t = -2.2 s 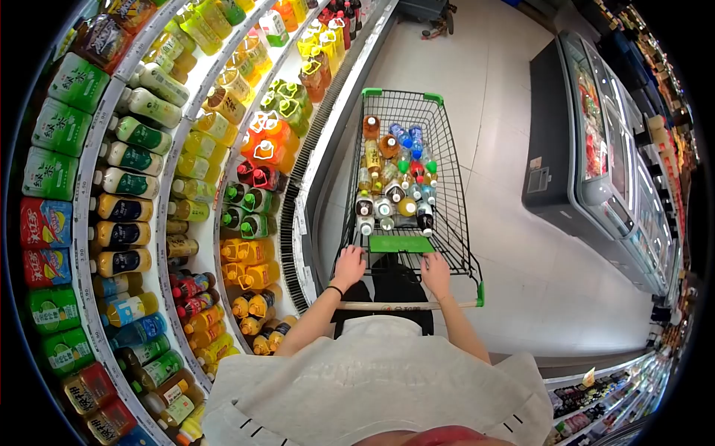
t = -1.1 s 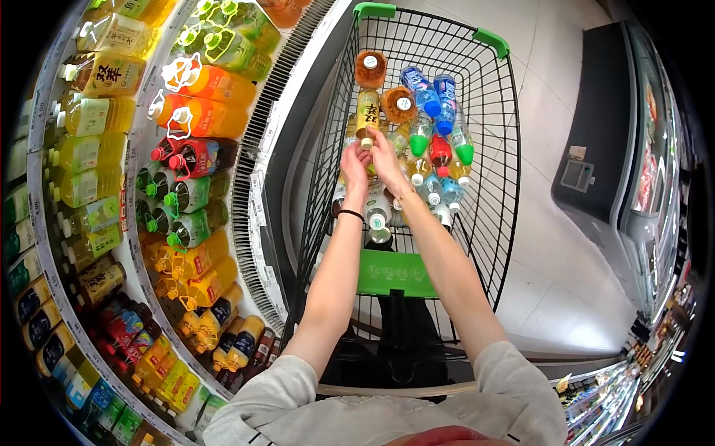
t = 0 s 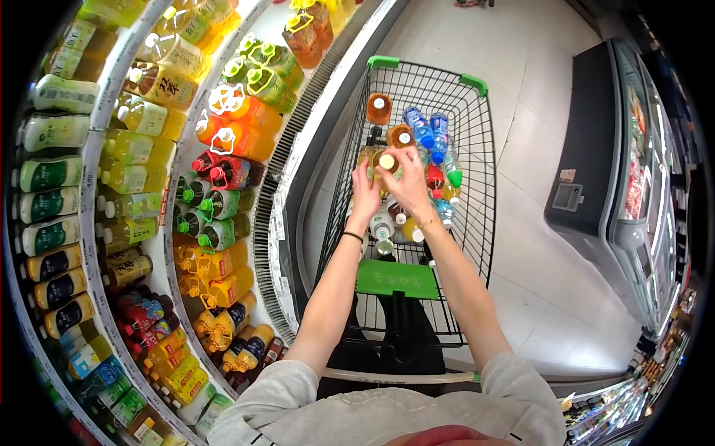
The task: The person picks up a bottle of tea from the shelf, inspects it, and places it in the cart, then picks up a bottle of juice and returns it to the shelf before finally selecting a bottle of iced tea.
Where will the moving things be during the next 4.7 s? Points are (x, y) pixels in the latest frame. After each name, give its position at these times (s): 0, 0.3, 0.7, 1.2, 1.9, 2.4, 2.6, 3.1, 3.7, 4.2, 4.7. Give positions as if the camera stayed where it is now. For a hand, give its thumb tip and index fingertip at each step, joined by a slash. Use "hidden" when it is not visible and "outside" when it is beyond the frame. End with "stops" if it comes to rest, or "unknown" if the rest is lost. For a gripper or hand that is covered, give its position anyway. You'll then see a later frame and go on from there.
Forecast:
yellow-label tea bottle: (384, 167) (381, 231) (345, 366) outside outside outside outside outside (155, 365) (136, 291) (133, 275)
left hand: (376, 181)/(366, 159) (383, 246)/(363, 207) (360, 355)/(330, 304) (319, 444)/(276, 406) outside outside outside outside (182, 365)/(155, 354) (157, 290)/(140, 295) (154, 279)/(139, 285)
right hand: (380, 169)/(388, 154) (380, 231)/(391, 206) (350, 347)/(374, 291) outside outside unknown

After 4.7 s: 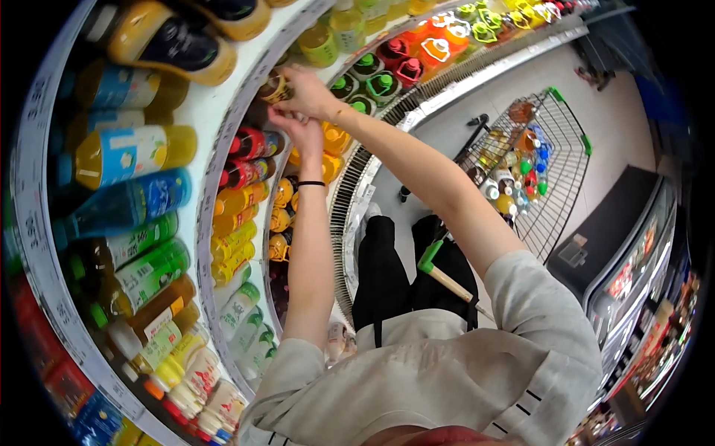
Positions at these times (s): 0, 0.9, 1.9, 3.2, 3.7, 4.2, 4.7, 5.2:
yellow-label tea bottle: hidden (506, 151) (506, 151) (508, 154) (509, 156) (539, 173) (465, 155) (326, 82)
left hand: (313, 105)/(271, 101) (492, 187)/(495, 184) (482, 166)/(482, 168) (504, 161)/(505, 160) (503, 157)/(504, 146) (530, 183)/(530, 160) (464, 167)/(443, 137) (348, 101)/(310, 92)
right hand: (277, 106)/(277, 73) (519, 177)/(520, 176) (478, 173)/(478, 173) (507, 157)/(513, 151) (506, 157)/(513, 146) (538, 176)/(549, 164) (455, 184)/(482, 130) (315, 96)/(321, 58)

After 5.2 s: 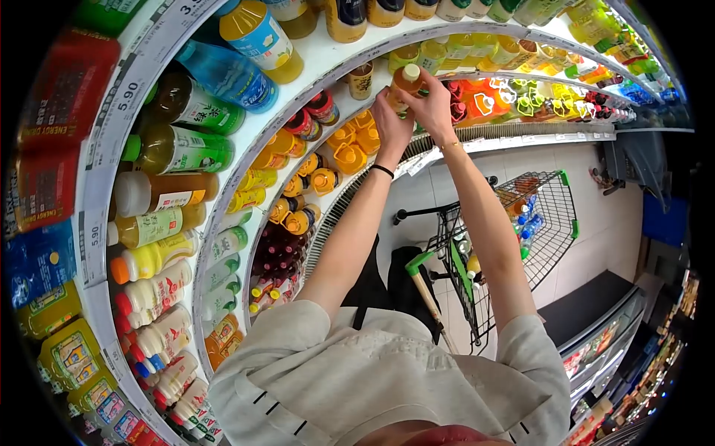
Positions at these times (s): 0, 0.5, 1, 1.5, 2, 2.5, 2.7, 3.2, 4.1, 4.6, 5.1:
yellow-label tea bottle: (407, 87) (388, 60) (379, 53) stops
red-capped iced tea bottle: (514, 243) (514, 243) (514, 243) (514, 243) (514, 243) (514, 243) (514, 243) (515, 243) (545, 217) (388, 126) (357, 100)
left hand: (413, 109)/(390, 88) (411, 88)/(390, 69) (406, 89)/(406, 84) (403, 79)/(398, 74) (438, 150)/(433, 139) (516, 235)/(520, 231) (515, 245)/(515, 245) (514, 244)/(512, 246) (540, 225)/(545, 202) (406, 137)/(385, 118) (371, 112)/(341, 101)
right hand: (399, 92)/(414, 68) (377, 63)/(389, 48) (386, 54)/(392, 37) (375, 55)/(377, 46) (431, 124)/(435, 118) (516, 249)/(512, 249) (509, 254)/(506, 257) (513, 246)/(513, 250) (551, 221)/(566, 216) (406, 145)/(410, 118) (364, 110)/(365, 88)

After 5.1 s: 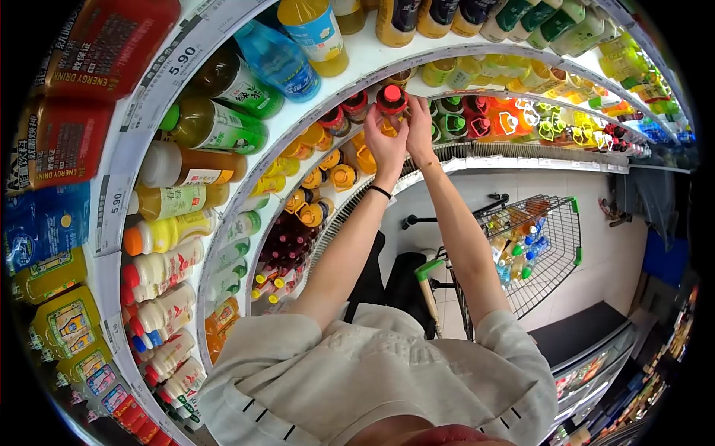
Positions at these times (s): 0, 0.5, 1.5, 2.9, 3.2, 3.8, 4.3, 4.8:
red-capped iced tea bottle: (391, 104) (380, 94) stops
left hand: (405, 118)/(378, 102) (402, 118)/(373, 99) (406, 133)/(385, 115) (440, 295)/(425, 287) (434, 295)/(425, 290) (434, 295)/(424, 289) (437, 293)/(426, 286) (442, 287)/(432, 281)
right hand: (397, 114)/(402, 93) (378, 105)/(392, 86) (410, 138)/(416, 130) (448, 329)/(444, 332) (448, 332)/(441, 336) (448, 335)/(441, 338) (451, 334)/(443, 337) (454, 330)/(447, 333)

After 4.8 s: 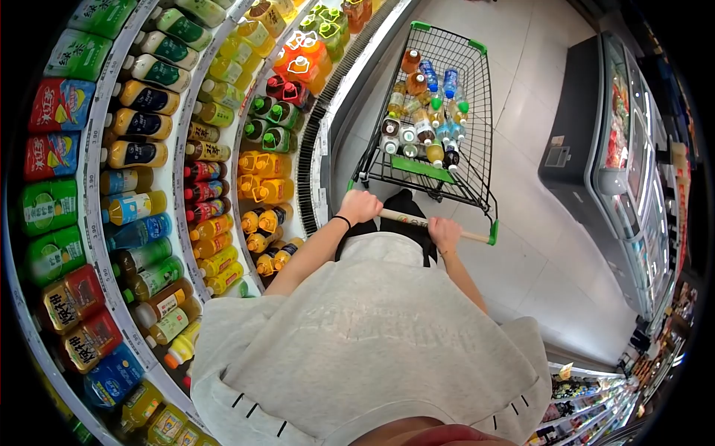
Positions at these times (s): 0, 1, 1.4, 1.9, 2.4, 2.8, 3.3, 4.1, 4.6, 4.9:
wire shopping cart with green trim: (431, 115) (437, 105) (443, 99) (452, 86) (465, 72) (461, 62) (438, 51) (443, 56) (427, 43) (427, 43)
left hand: (377, 205)/(367, 210) (372, 175)/(361, 181) (372, 164)/(361, 169) (378, 151)/(365, 156) (388, 135)/(375, 141) (391, 127)/(378, 133) (390, 123)/(378, 129) (391, 125)/(382, 130) (390, 95)/(386, 102) (304, 52)/(308, 53)
right hand: (435, 217)/(437, 224) (430, 196)/(432, 204) (429, 187)/(430, 196) (434, 175)/(435, 184) (442, 160)/(444, 171) (443, 152)/(446, 163) (446, 148)/(449, 159) (445, 152)/(450, 163) (451, 142)/(452, 147) (405, 60)/(405, 61)

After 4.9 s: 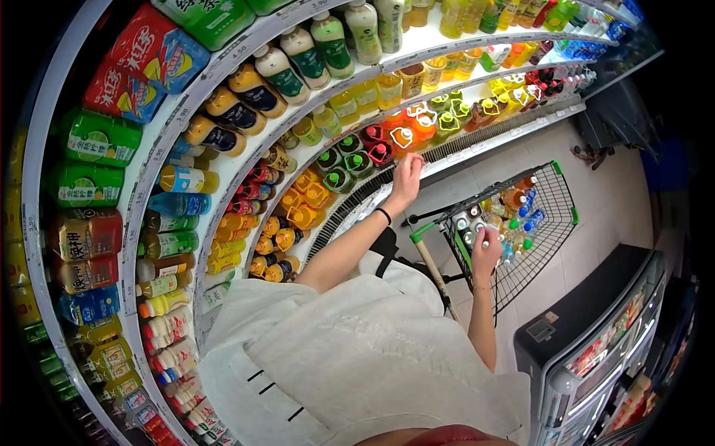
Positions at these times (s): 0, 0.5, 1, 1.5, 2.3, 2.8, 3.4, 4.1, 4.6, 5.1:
green milk tea bottle with white cap: (333, 45) (333, 45) (333, 44) (354, 54) (574, 223) (581, 267) (589, 270) (597, 273) (597, 276) (598, 285)
left hand: (417, 159)/(419, 161) (335, 79)/(348, 76) (334, 67)/(348, 61) (336, 67)/(358, 65) (536, 241)/(555, 243) (547, 299)/(562, 273) (546, 302)/(571, 258) (551, 310)/(585, 265) (554, 303)/(590, 271) (542, 325)/(568, 276)
right hand: (482, 231)/(482, 230) (352, 49)/(360, 25) (311, 33)/(327, 13) (342, 41)/(354, 29) (623, 201)/(608, 169) (612, 266)/(617, 250) (607, 275)/(613, 254) (616, 286)/(624, 264) (618, 289)/(616, 262) (621, 300)/(615, 266)

